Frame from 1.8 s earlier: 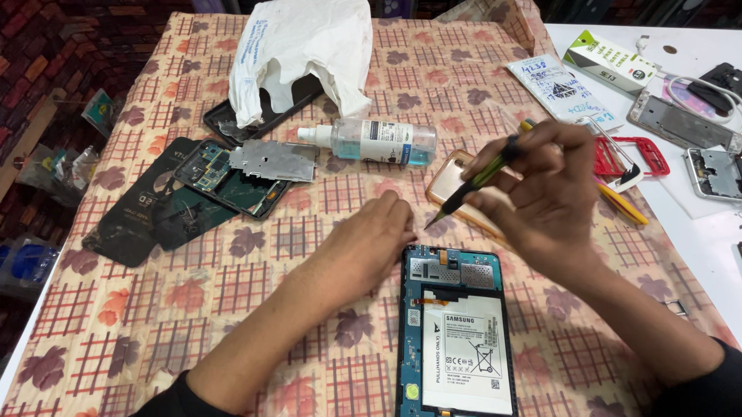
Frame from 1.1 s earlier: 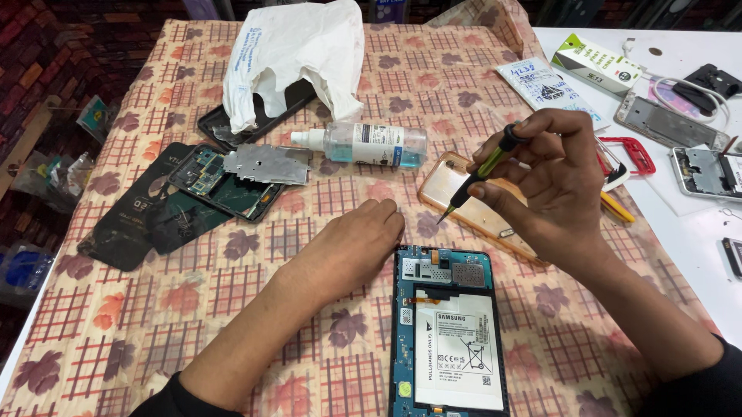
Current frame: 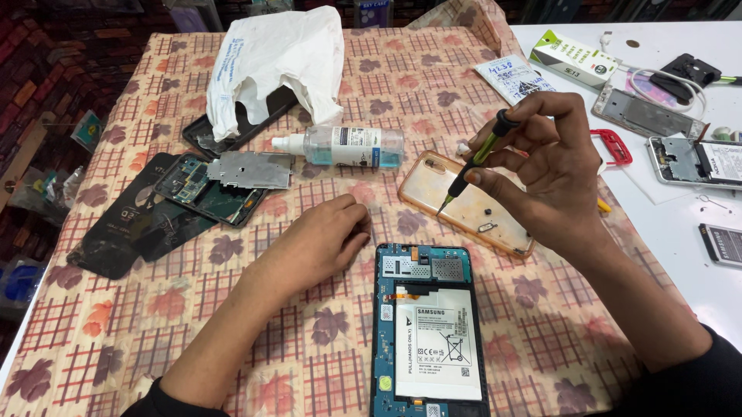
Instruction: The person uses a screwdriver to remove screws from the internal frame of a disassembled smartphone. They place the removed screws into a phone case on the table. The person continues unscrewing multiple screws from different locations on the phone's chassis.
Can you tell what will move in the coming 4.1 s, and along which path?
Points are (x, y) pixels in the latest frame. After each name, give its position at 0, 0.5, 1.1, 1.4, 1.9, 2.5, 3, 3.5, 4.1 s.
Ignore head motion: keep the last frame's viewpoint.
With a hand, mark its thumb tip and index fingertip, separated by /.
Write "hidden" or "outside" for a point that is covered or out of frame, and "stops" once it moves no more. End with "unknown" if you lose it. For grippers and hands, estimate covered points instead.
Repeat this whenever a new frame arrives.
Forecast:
black and green precision screwdriver: (472, 164) (473, 165) (462, 177) (466, 171) (516, 140) (502, 152) (482, 172) (494, 164) (488, 168)
left hand: (362, 238)/(357, 226) (359, 236)/(346, 227) (370, 237)/(361, 227) (373, 251)/(374, 240) (365, 238)/(371, 228) (443, 206)/(457, 183) (406, 231)/(414, 223) (396, 235)/(414, 228) (404, 243)/(420, 231)
right hand: (474, 172)/(515, 119) (472, 175)/(512, 120) (462, 187)/(491, 133) (469, 180)/(501, 127) (515, 146)/(569, 98) (497, 158)/(523, 106) (482, 178)/(500, 128) (494, 170)/(524, 113) (491, 172)/(518, 118)

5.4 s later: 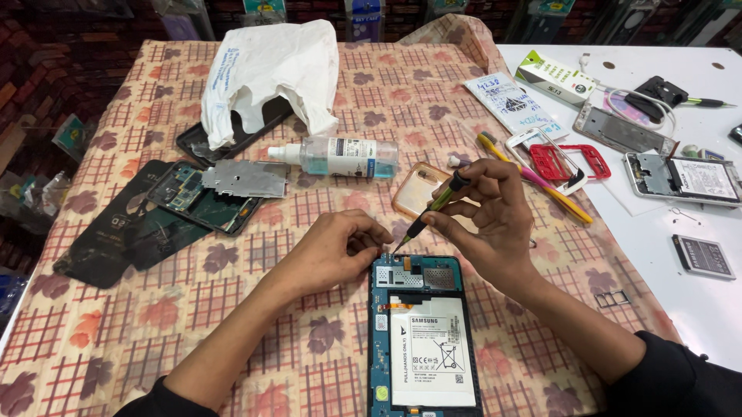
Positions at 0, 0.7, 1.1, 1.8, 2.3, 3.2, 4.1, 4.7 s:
black and green precision screwdriver: (429, 212) (429, 210) (429, 210) (410, 226) (414, 220) (405, 219) (483, 166) (479, 165)
right hand: (433, 217)/(465, 175) (431, 217)/(463, 176) (433, 216)/(463, 175) (420, 241)/(434, 200) (403, 233)/(437, 181) (403, 239)/(427, 178) (476, 182)/(511, 128) (472, 182)/(513, 131)

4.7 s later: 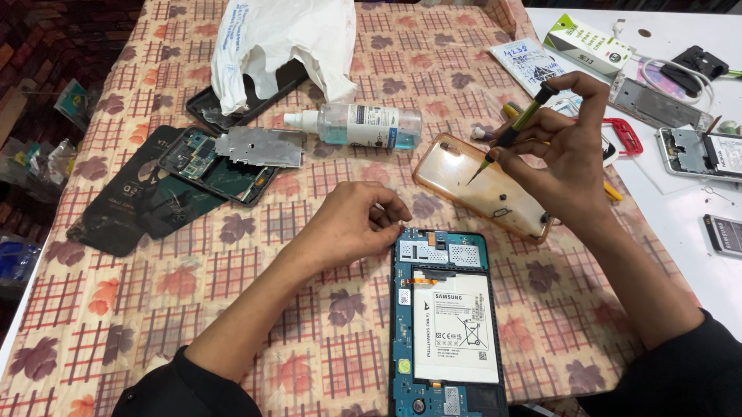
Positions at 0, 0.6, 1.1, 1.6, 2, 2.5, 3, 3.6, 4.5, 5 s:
black and green precision screwdriver: (510, 133) (450, 181) (447, 182) (445, 184) (445, 185) (445, 185) (445, 184) (445, 184) (445, 184) (452, 180)
right hand: (500, 151)/(551, 95) (443, 200)/(489, 136) (440, 204)/(484, 139) (439, 205)/(482, 141) (439, 206)/(484, 142) (441, 204)/(486, 141) (438, 205)/(483, 140) (440, 205)/(482, 141) (440, 205)/(483, 141) (445, 201)/(494, 138)

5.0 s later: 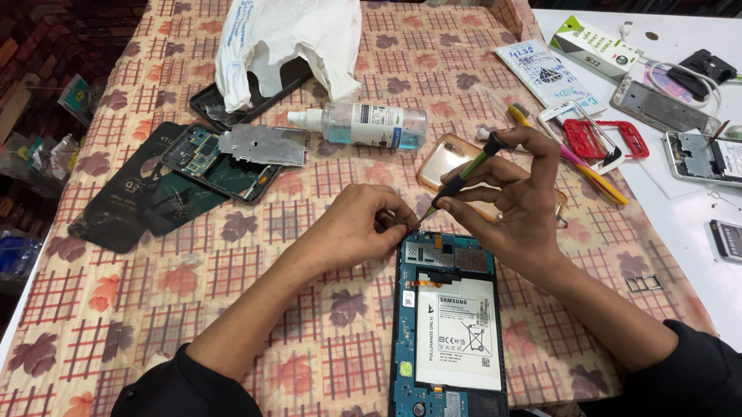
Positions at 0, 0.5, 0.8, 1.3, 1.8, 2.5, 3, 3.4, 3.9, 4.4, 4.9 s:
black and green precision screwdriver: (457, 182) (458, 186) (454, 190) (456, 187) (451, 188) (451, 187) (452, 188) (449, 190) (436, 203) (441, 203) (455, 181)
right hand: (450, 202)/(500, 141) (453, 210)/(496, 141) (448, 213)/(486, 145) (452, 207)/(496, 141) (446, 206)/(493, 142) (447, 207)/(493, 144) (446, 206)/(492, 144) (442, 209)/(488, 147) (437, 221)/(467, 180) (422, 224)/(471, 178) (459, 195)/(497, 139)

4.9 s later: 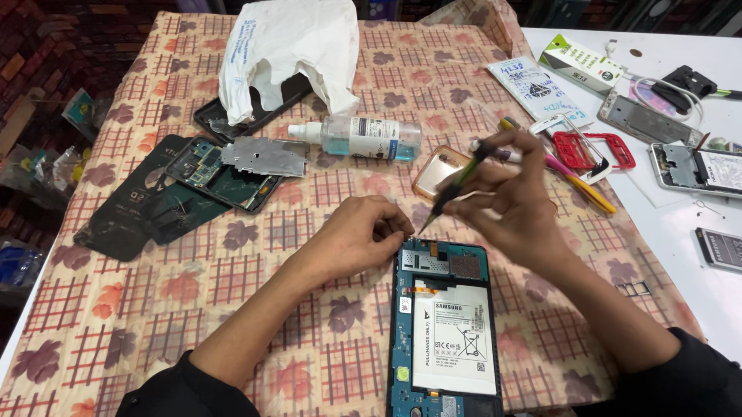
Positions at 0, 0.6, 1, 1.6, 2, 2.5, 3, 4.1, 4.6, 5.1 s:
black and green precision screwdriver: (451, 190) (448, 198) (446, 201) (451, 213) (446, 212) (447, 210) (494, 167) (443, 198) (431, 207) (432, 209)
left hand: (399, 237)/(405, 233) (406, 242)/(409, 237) (404, 242)/(410, 236) (401, 240)/(408, 236) (403, 242)/(409, 237) (416, 242)/(410, 231) (428, 222)/(417, 210) (400, 233)/(405, 228) (396, 235)/(405, 229) (403, 244)/(400, 234)
right hand: (455, 204)/(490, 150) (447, 215)/(485, 158) (444, 219)/(483, 163) (451, 228)/(475, 183) (445, 239)/(478, 192) (447, 232)/(473, 180) (493, 173)/(547, 128) (439, 212)/(474, 165) (435, 225)/(453, 183) (433, 227)/(455, 187)

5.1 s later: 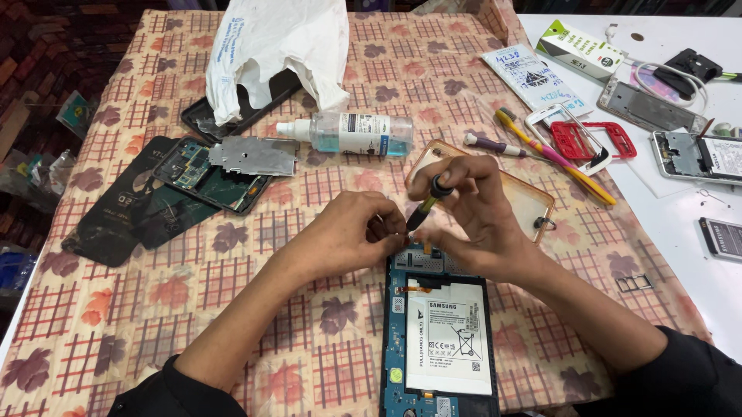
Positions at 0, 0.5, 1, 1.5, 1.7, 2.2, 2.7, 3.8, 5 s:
black and green precision screwdriver: (423, 207) (428, 205) (426, 202) (542, 119) (537, 119) (520, 130) (487, 153) (449, 193) (422, 204)
left hand: (397, 242)/(394, 233) (403, 241)/(397, 225) (402, 240)/(396, 224) (405, 236)/(391, 222) (405, 237)/(393, 225) (444, 190)/(431, 181) (391, 217)/(393, 208) (392, 258)/(391, 239) (392, 262)/(397, 239)
right hand: (425, 226)/(446, 184) (432, 223)/(455, 181) (431, 217)/(456, 171) (533, 124)/(609, 83) (527, 124)/(600, 86) (507, 140)/(566, 95) (482, 160)/(523, 112) (447, 201)/(487, 154) (427, 225)/(444, 183)

